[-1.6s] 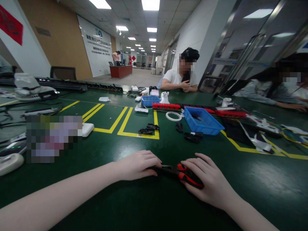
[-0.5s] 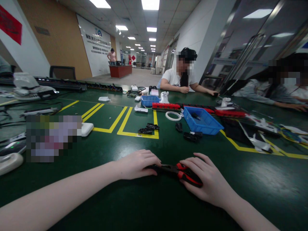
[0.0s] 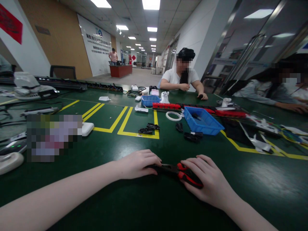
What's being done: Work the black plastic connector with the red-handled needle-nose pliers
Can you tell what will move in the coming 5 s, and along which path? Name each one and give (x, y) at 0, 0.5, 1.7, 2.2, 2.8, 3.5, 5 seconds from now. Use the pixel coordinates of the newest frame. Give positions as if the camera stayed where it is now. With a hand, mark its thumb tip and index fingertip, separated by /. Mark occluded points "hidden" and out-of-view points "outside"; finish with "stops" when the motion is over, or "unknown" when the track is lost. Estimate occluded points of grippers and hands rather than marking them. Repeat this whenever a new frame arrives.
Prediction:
red-handled needle-nose pliers: (180, 171) (181, 172) (181, 168) (181, 168) (180, 167) (182, 165) (179, 173)
black plastic connector: (154, 167) (153, 166) (156, 164) (156, 164) (149, 162) (150, 161) (151, 166)
left hand: (155, 173)/(161, 167) (155, 174)/(162, 167) (154, 165)/(162, 163) (154, 166)/(161, 164) (157, 170)/(156, 163) (156, 169)/(156, 163) (155, 179)/(163, 155)

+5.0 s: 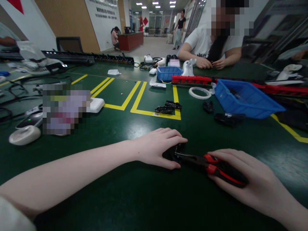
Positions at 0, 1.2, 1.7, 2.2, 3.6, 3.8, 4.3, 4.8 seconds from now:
red-handled needle-nose pliers: (211, 164) (220, 157) (221, 151) (219, 155) (216, 164) (215, 164) (213, 165) (210, 165)
black plastic connector: (173, 152) (174, 151) (175, 154) (175, 150) (175, 161) (177, 160) (175, 163) (174, 160)
left hand: (179, 167)/(189, 141) (181, 167)/(190, 142) (182, 168)/(188, 150) (175, 159)/(184, 157) (179, 166)/(187, 169) (181, 170)/(188, 166) (184, 179)/(184, 167) (181, 172)/(182, 165)
right hand: (214, 172)/(208, 156) (223, 164)/(220, 147) (222, 159)/(223, 142) (220, 161)/(218, 142) (215, 170)/(215, 155) (211, 172)/(214, 156) stops

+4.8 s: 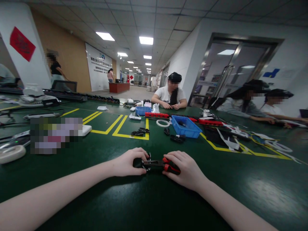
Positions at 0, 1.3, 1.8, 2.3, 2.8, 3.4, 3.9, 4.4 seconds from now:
right hand: (164, 171)/(163, 157) (163, 177)/(165, 168) (163, 177)/(166, 169) (164, 178)/(166, 170) (163, 178)/(165, 167) (163, 178)/(165, 167) (162, 178)/(165, 168) (163, 176)/(162, 164)

